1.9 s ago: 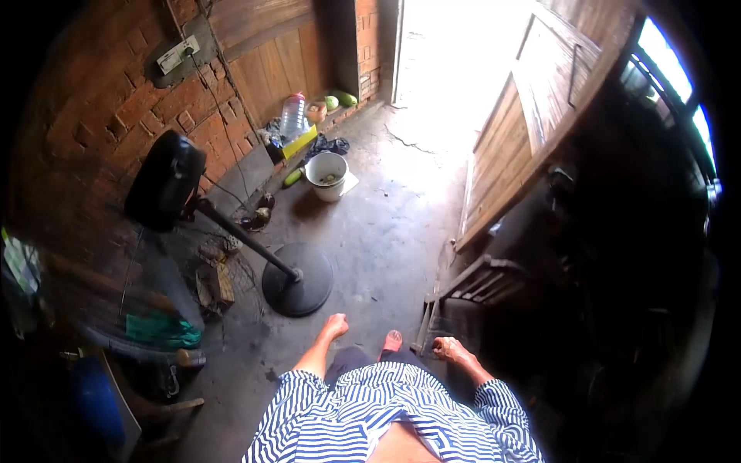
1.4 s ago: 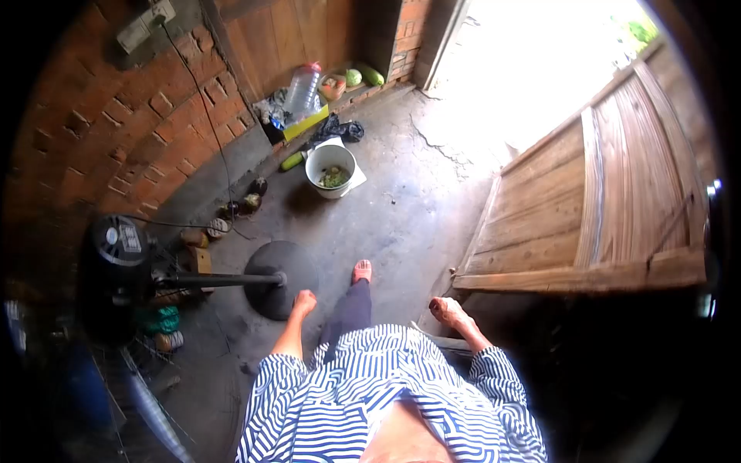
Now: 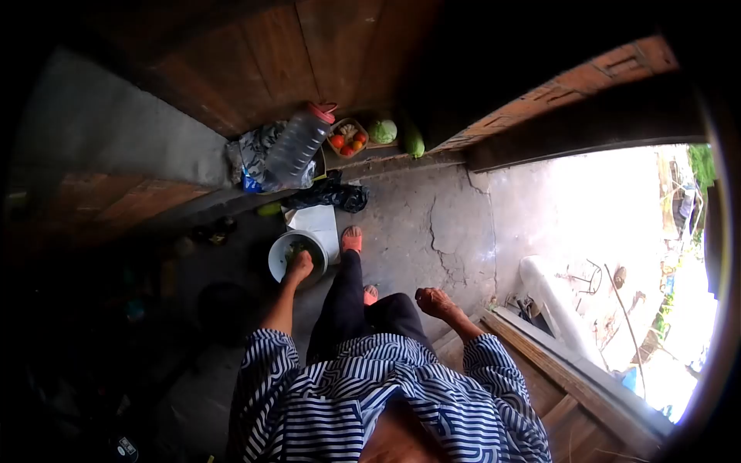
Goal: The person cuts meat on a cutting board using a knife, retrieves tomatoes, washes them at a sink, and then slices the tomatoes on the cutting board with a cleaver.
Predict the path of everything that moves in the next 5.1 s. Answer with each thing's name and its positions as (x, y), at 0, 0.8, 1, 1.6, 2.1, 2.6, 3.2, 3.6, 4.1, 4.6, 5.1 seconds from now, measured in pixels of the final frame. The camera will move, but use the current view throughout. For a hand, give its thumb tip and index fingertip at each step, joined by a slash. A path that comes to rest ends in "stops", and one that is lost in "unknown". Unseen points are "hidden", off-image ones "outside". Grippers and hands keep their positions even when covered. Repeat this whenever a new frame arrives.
large red tomato with yellow-green top: (337, 141) (337, 141) (337, 141) (368, 163) (399, 186) (405, 192) (409, 207) (409, 187) (433, 204) (395, 221) (336, 353)
small yellow-green tomato: (355, 146) (355, 146) (355, 146) (355, 146) (355, 146) (355, 147) (354, 148) (360, 142) (404, 201) hidden hidden
left hand: (308, 263)/(308, 260) (346, 145)/(345, 141) (347, 142)/(345, 136) (344, 137)/(343, 132) (403, 190)/(400, 175) (362, 140)/(360, 132) (360, 138)/(356, 131) (359, 128)/(369, 128) (409, 168)/(411, 175) (311, 257)/(323, 239) (312, 434)/(301, 429)
right hand: (420, 297)/(419, 297) (411, 274)/(413, 259) (412, 272)/(414, 257) (411, 268)/(414, 251) (403, 174)/(394, 180) (405, 181)/(396, 189) (410, 202)/(401, 206) (401, 186)/(400, 187) (419, 192)/(406, 178) (385, 242)/(369, 246) (311, 432)/(308, 424)

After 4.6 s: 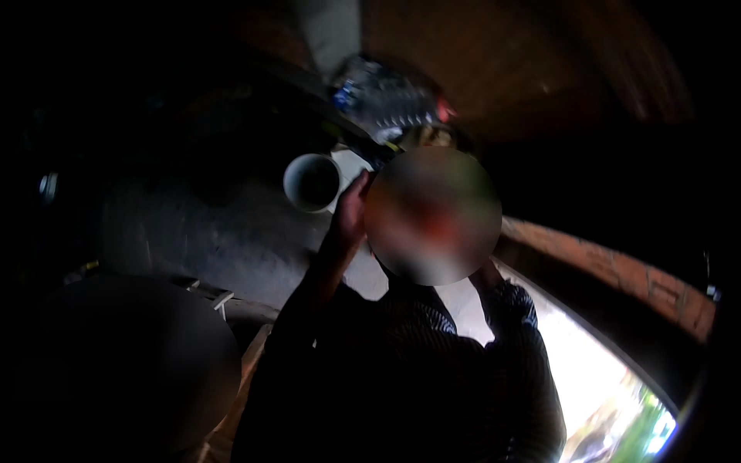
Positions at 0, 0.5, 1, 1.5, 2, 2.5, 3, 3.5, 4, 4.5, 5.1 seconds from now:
large red tomato with yellow-green top: (433, 225) (287, 273) (178, 287) (121, 293) (95, 287) (77, 265) (65, 263) (58, 241) (50, 230) (46, 217) (42, 198)
small red tomato: hidden hidden (138, 315) (101, 316) (80, 309) (64, 282) (54, 277) (45, 257) (39, 239) (36, 227) (33, 208)
small yellow-green tomato: hidden hidden hidden (144, 343) (117, 342) (93, 309) (81, 302) (55, 277) (49, 261) (45, 248) (38, 222)
left hand: (362, 184)/(383, 182) (204, 317)/(200, 305) (141, 327)/(144, 323) (136, 345)/(138, 342) (114, 341)/(114, 340) (88, 308)/(90, 305) (78, 303)/(78, 300) (52, 278)/(52, 276) (46, 261)/(47, 260) (43, 250)/(44, 247) (37, 224)/(38, 221)
right hand: (428, 227)/(411, 219) (210, 314)/(212, 305) (134, 312)/(138, 315) (97, 315)/(103, 316) (77, 306)/(80, 307) (64, 281)/(65, 282) (52, 275)/(55, 277) (43, 256)/(46, 257) (38, 238)/(40, 238) (35, 226)/(38, 227) (31, 207)/(34, 209)

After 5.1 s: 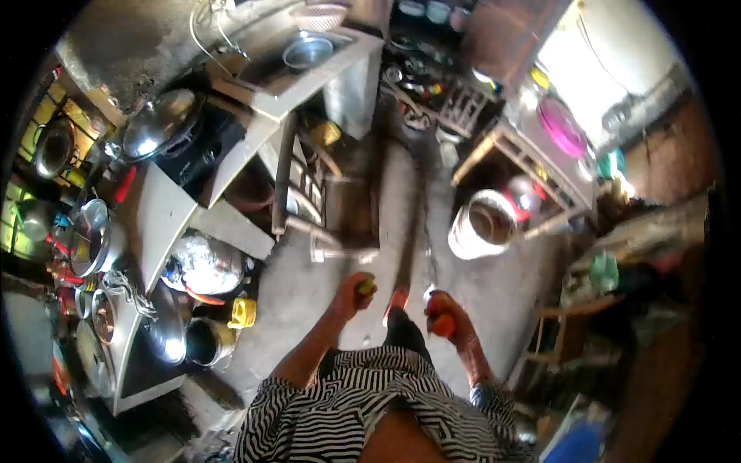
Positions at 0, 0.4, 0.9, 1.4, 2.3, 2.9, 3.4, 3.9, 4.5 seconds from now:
large red tomato with yellow-green top: (442, 325) (462, 211) (433, 101) (400, 50) (270, 38) (252, 46) (250, 42) (253, 45) (282, 87)
small red tomato: (437, 304) (449, 198) (421, 95) (387, 48) hidden hidden hidden hidden hidden
small yellow-green tomato: (365, 288) (395, 218) (382, 109) (348, 75) (278, 66) (259, 69) (255, 67) (251, 66) (259, 76)
left hand: (361, 274)/(370, 277) (389, 202)/(397, 209) (376, 104)/(379, 104) (338, 71)/(344, 72) (271, 64)/(272, 66) (250, 69)/(251, 68) (249, 63)/(252, 63) (241, 68)/(247, 65) (249, 78)/(255, 77)
right hand: (447, 297)/(433, 295) (456, 187)/(445, 193) (424, 87)/(418, 93) (390, 42)/(384, 46) (253, 45)/(260, 44) (236, 53)/(241, 53) (240, 51)/(241, 52) (242, 53)/(239, 55) (267, 83)/(268, 90)

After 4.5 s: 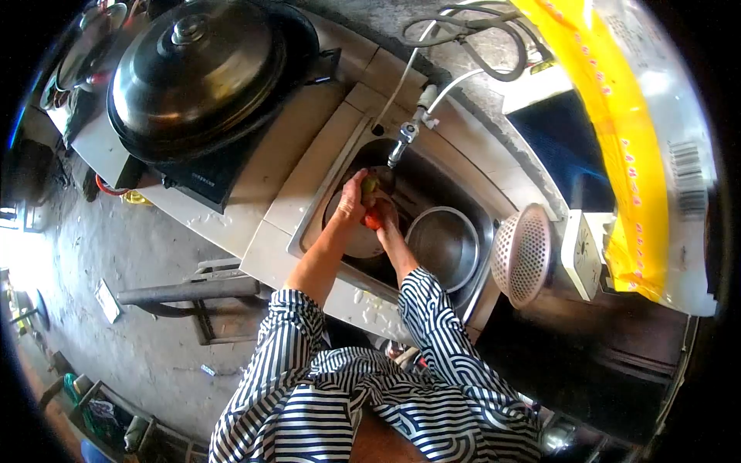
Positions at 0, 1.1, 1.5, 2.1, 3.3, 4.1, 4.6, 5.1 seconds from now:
small yellow-green tomato: (369, 185) hidden hidden hidden (358, 219) (362, 202) (370, 202) (378, 182)
left hand: (365, 168)/(370, 177) (379, 166)/(382, 166) (381, 155)/(392, 161) (371, 159)/(382, 168) (357, 201)/(357, 201) (361, 175)/(372, 179) (376, 175)/(383, 181) (385, 166)/(386, 164)
right hand: (378, 191)/(369, 192) (383, 160)/(372, 161) (384, 178)/(382, 169) (384, 168)/(378, 166) (345, 198)/(346, 192) (365, 179)/(365, 173) (387, 163)/(376, 164) (332, 228)/(336, 213)

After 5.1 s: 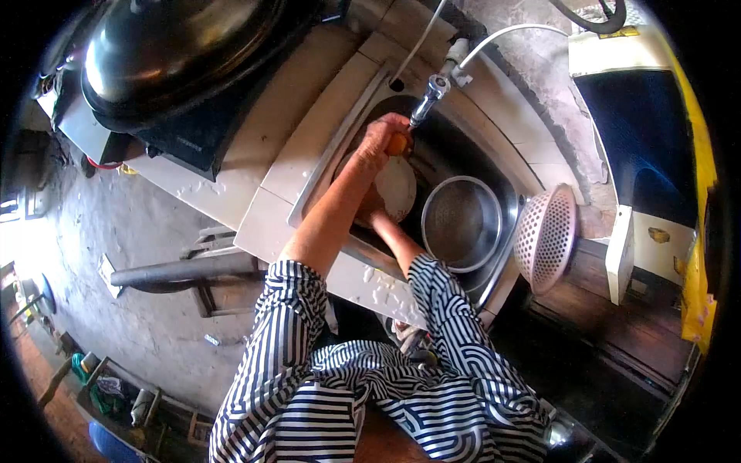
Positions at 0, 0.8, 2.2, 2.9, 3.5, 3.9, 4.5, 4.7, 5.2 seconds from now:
small red tomato: hidden (388, 151) hidden hidden hidden (399, 143) (423, 131) (413, 159) (351, 243)
small yellow-green tomato: (396, 144) (384, 167) (383, 162) (392, 159) (392, 161) (392, 162) (411, 143) (401, 169) (419, 228)
left hand: (405, 126)/(406, 124) (389, 129)/(394, 141) (376, 122)/(395, 131) (385, 123)/(401, 129) (386, 132)/(398, 134) (391, 125)/(406, 138) (424, 121)/(426, 133) (418, 141)/(417, 161) (433, 215)/(430, 222)
right hand: (341, 194)/(346, 177) (416, 109)/(401, 109) (387, 137)/(393, 111) (392, 123)/(398, 116) (382, 122)/(388, 124) (419, 107)/(410, 107) (449, 101)/(439, 70) (445, 90)/(430, 73) (430, 88)/(433, 80)

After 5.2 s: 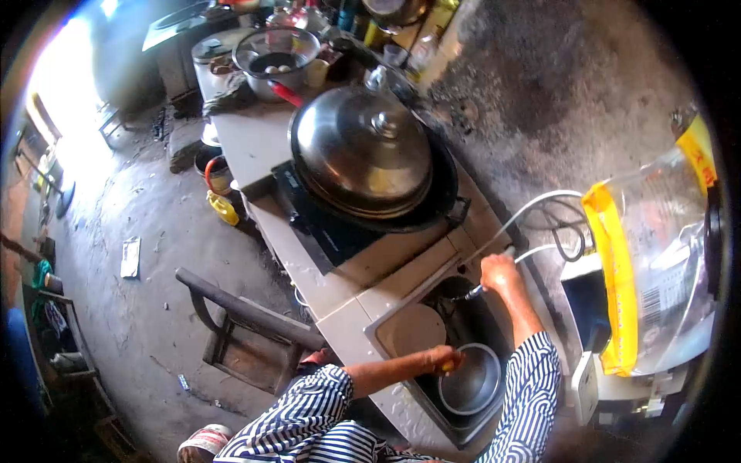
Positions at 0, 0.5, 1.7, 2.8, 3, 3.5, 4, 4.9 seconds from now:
large red tomato with yellow-green top: hidden (477, 350) (94, 321) (140, 148) (145, 134) (166, 105) (176, 81) (181, 63)
small red tomato: (405, 358) (330, 400) (87, 354) (82, 191) (101, 142) (160, 69) (185, 54) (228, 34)
small yellow-green tomato: (447, 366) (311, 404) (94, 370) (81, 204) (98, 155) hidden hidden hidden
left hand: (459, 359)/(456, 363) (326, 394)/(337, 396) (84, 356)/(89, 349) (81, 189)/(85, 191) (102, 140)/(106, 142) (160, 71)/(161, 71) (212, 31)/(214, 33) (223, 38)/(232, 29)
right hand: (487, 278)/(490, 273) (478, 329)/(478, 324) (88, 292)/(89, 302) (144, 137)/(142, 139) (151, 123)/(149, 125) (173, 97)/(170, 100) (183, 75)/(181, 78) (190, 58)/(187, 60)

